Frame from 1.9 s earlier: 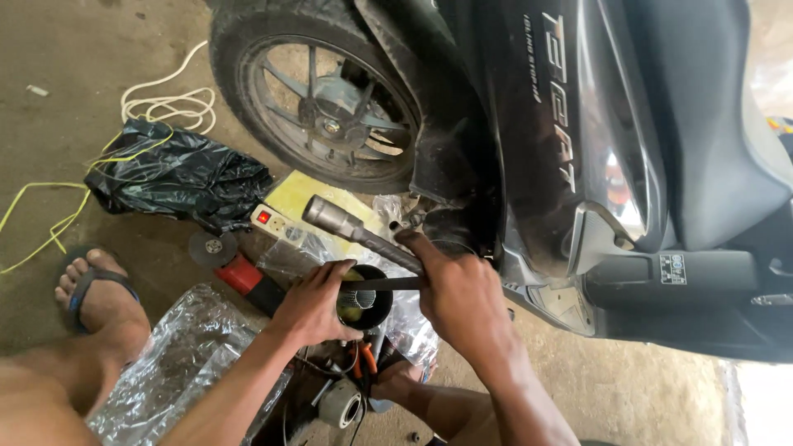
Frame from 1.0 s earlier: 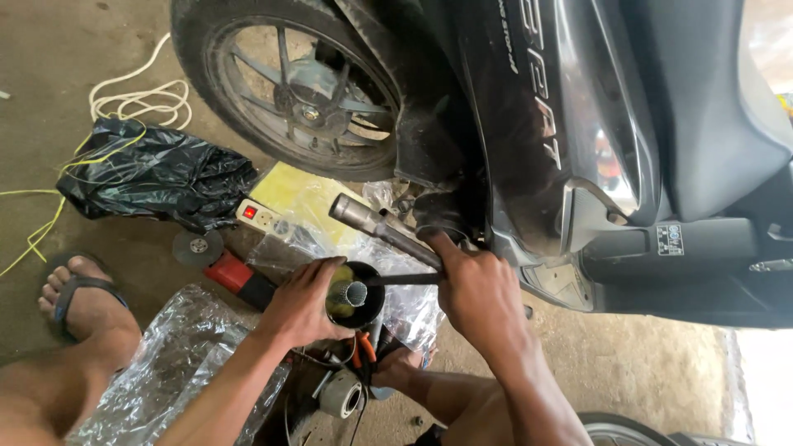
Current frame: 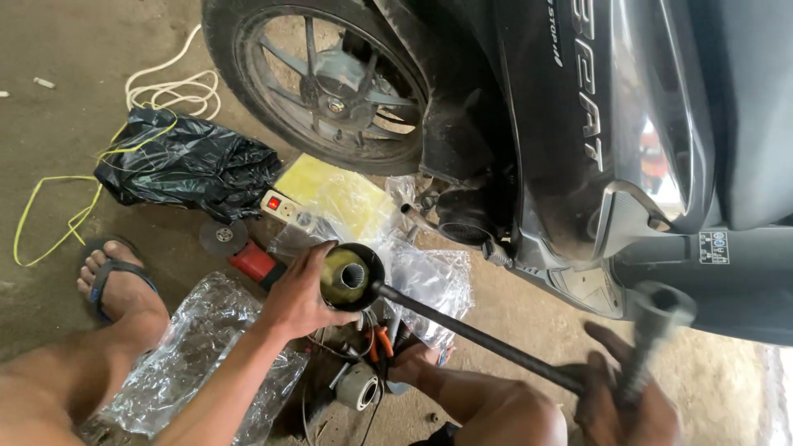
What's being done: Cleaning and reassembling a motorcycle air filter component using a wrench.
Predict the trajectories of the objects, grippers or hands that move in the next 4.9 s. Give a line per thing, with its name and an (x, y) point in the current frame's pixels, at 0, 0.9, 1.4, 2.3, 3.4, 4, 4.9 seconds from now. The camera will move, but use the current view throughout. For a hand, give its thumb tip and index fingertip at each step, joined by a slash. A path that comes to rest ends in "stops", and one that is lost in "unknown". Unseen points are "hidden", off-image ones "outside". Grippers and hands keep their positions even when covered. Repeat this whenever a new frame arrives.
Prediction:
T-handle socket wrench: (533, 362) (373, 312) (380, 314) (368, 315) stops
round metal muffler canister: (352, 276) (323, 279) (316, 269) (311, 262) (317, 266) (325, 269) (314, 284)
yellow fibre pad: (341, 202) (341, 202) (341, 202) (341, 202) (336, 197) (385, 233) (423, 255)
clear plastic bag: (353, 212) (353, 212) (353, 212) (353, 212) (342, 209) (388, 230) (413, 242)
left hand: (356, 323)/(332, 240) (334, 318)/(297, 246) (331, 306)/(289, 240) (326, 302)/(288, 235) (332, 304)/(290, 236) (346, 304)/(307, 227) (304, 251)/(304, 241)
right hand: (596, 365)/(590, 335) (390, 322)/(386, 325) (389, 325)/(386, 323) (342, 294)/(334, 295) (359, 233)/(359, 234) (419, 249)/(424, 251) (435, 262)/(433, 244)

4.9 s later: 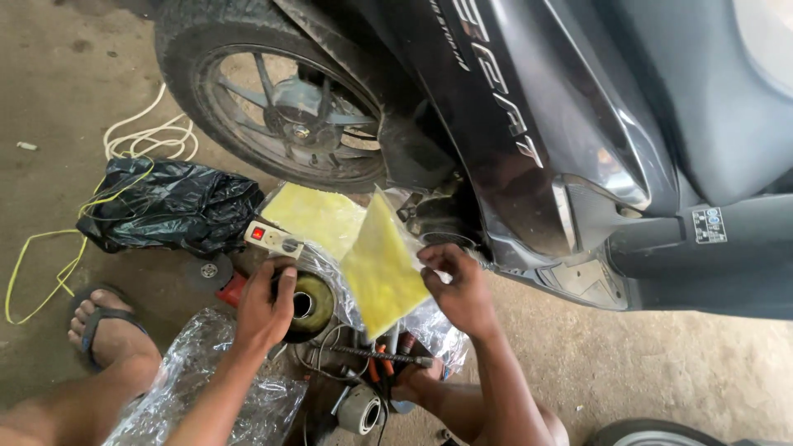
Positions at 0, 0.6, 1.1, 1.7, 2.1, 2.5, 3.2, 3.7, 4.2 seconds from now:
yellow fibre pad: (382, 269) (406, 282) (362, 293) (354, 310) (357, 323) (359, 327) (383, 321) (344, 320) (347, 292)
clear plastic bag: (389, 256) (411, 261) (402, 261) (394, 281) (408, 315) (412, 309) (414, 323) (395, 324) (405, 308)
right hand: (423, 275)/(420, 257) (452, 274)/(453, 259) (451, 255)/(454, 248) (430, 290)/(428, 283) (436, 316)/(444, 311) (378, 332)/(395, 323) (409, 299)/(414, 301) (390, 300)/(397, 305) (453, 302)/(453, 311)

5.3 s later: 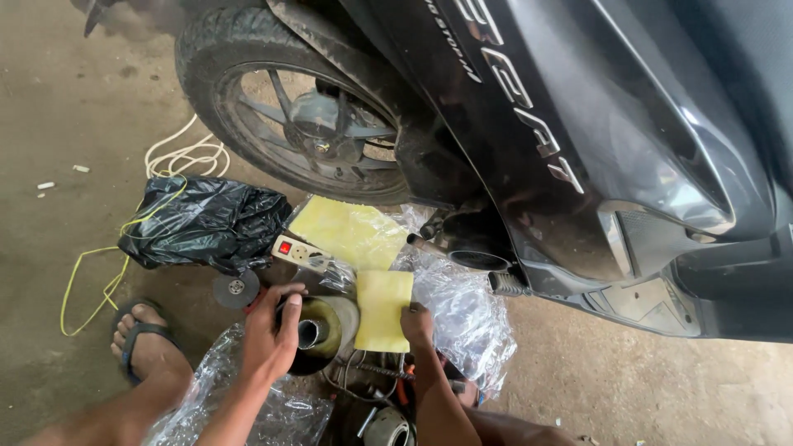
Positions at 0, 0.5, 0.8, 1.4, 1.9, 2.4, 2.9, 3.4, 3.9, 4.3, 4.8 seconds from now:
round metal muffler canister: (316, 332) (320, 331) (316, 331) (325, 333) (321, 327) (320, 327) (333, 328) (328, 331) (335, 315) (356, 300) (362, 306)
yellow fibre pad: (383, 311) (388, 311) (394, 320) (354, 374) (339, 356) (327, 385) (346, 403) (329, 379) (302, 422) (321, 390) (283, 402)
left hand: (297, 300)/(303, 290) (297, 301)/(304, 290) (289, 300)/(306, 291) (336, 314)/(329, 287) (343, 317)/(335, 298) (345, 310)/(344, 299) (349, 324)/(357, 309) (288, 309)/(278, 298) (311, 328)/(312, 293) (332, 325)/(331, 294) (333, 320)/(315, 281)
right hand: (405, 309)/(407, 307) (398, 311)/(404, 313) (402, 311)/(409, 314) (425, 295)/(436, 300) (392, 310)/(402, 299) (429, 316)/(409, 298) (403, 339)/(403, 308) (384, 332)/(383, 299) (397, 344)/(388, 310) (380, 336)/(379, 296) (347, 423)/(362, 333)

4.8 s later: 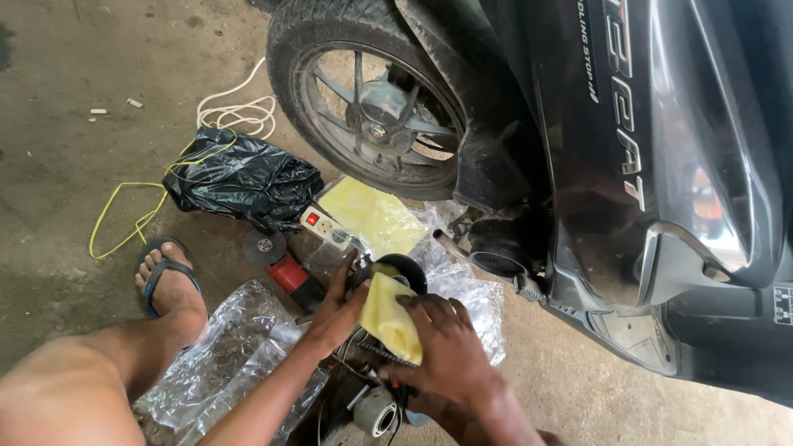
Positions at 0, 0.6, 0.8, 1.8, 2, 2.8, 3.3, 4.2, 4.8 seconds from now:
left hand: (370, 286)/(355, 249) (364, 283)/(350, 251) (363, 283)/(351, 252) (360, 323)/(372, 290) (360, 322)/(373, 292) (357, 326)/(361, 296) (359, 331)/(368, 294) (365, 329)/(366, 297) (367, 334)/(367, 293)
right hand: (376, 375)/(398, 300) (401, 333)/(386, 305) (399, 332)/(385, 307) (403, 334)/(393, 301) (399, 331)/(392, 299) (394, 332)/(392, 298) (405, 342)/(397, 294) (411, 331)/(401, 307) (410, 333)/(403, 308)

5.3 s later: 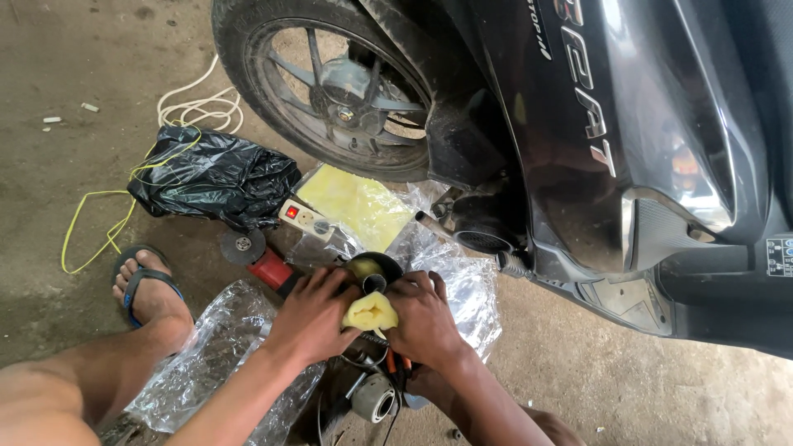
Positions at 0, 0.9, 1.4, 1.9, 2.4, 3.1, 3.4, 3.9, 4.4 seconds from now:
round metal muffler canister: (373, 280) (383, 276) (387, 280) (385, 275) (391, 277) (387, 277) (383, 282) (380, 292) (376, 289)
yellow fibre pad: (369, 311) (378, 305) (385, 297) (396, 300) (391, 298) (385, 295) (372, 301) stops
left hand: (357, 324)/(353, 300) (358, 304)/(356, 287) (369, 320)/(360, 293) (377, 309)/(357, 279) (376, 308)/(366, 292) (382, 313)/(362, 289) (370, 321)/(354, 286) (363, 337)/(337, 319) (364, 327)/(351, 296)
right hand: (388, 329)/(387, 309) (377, 334)/(380, 307) (373, 334)/(375, 300) (405, 312)/(403, 293) (403, 312)/(403, 302) (393, 344)/(391, 297) (380, 342)/(383, 296) (386, 337)/(402, 334) (384, 355)/(380, 317)

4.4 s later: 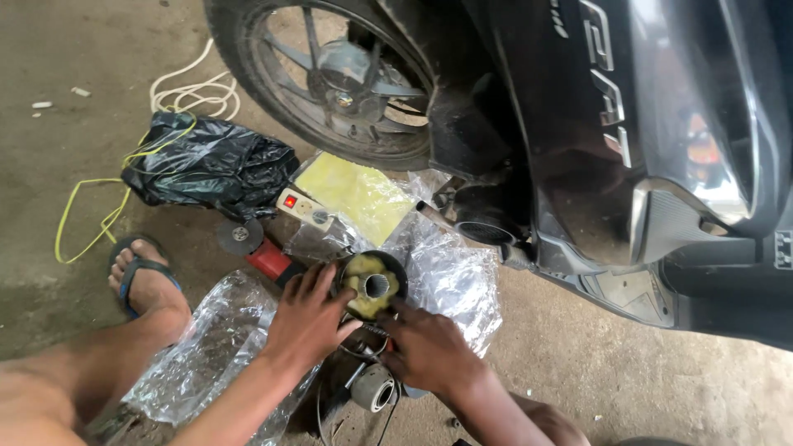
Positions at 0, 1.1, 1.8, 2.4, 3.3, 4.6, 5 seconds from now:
round metal muffler canister: (374, 285) (370, 279) (370, 282) (371, 282) (378, 281) (332, 259) (328, 260)
yellow fibre pad: (368, 302) (362, 296) (365, 299) (360, 300) (367, 298) (332, 276) (328, 276)
left hand: (362, 324)/(349, 292) (356, 316)/(350, 257) (373, 322)/(347, 251) (375, 323)/(349, 251) (375, 323)/(356, 247) (342, 300)/(299, 231) (341, 301)/(297, 231)
right hand: (383, 354)/(379, 315) (394, 323)/(385, 312) (391, 306)/(393, 292) (380, 300)/(382, 295) (393, 334)/(385, 300) (406, 257)/(412, 275) (383, 255)/(378, 246)

